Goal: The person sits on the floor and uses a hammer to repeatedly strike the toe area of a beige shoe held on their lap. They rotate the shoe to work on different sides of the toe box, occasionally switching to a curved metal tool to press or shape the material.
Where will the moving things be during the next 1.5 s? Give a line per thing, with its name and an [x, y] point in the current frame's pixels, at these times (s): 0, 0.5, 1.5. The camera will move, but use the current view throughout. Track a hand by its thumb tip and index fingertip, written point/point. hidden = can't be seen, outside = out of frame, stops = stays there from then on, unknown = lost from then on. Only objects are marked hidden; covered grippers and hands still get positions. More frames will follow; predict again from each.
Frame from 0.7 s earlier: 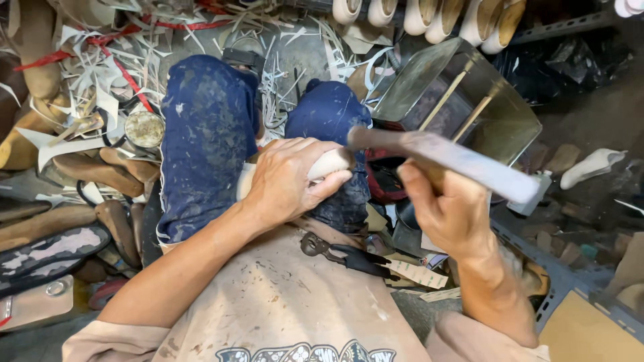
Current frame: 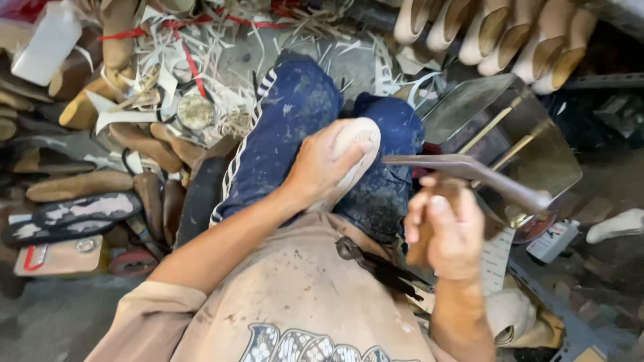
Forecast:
metal hammer with wooden handle: [455, 176] [456, 181] [442, 186]
left hand: [369, 145]/[363, 122] [368, 141]/[361, 118] [375, 141]/[379, 109]
right hand: [437, 198]/[424, 181] [414, 186]/[412, 172] [419, 206]/[405, 196]

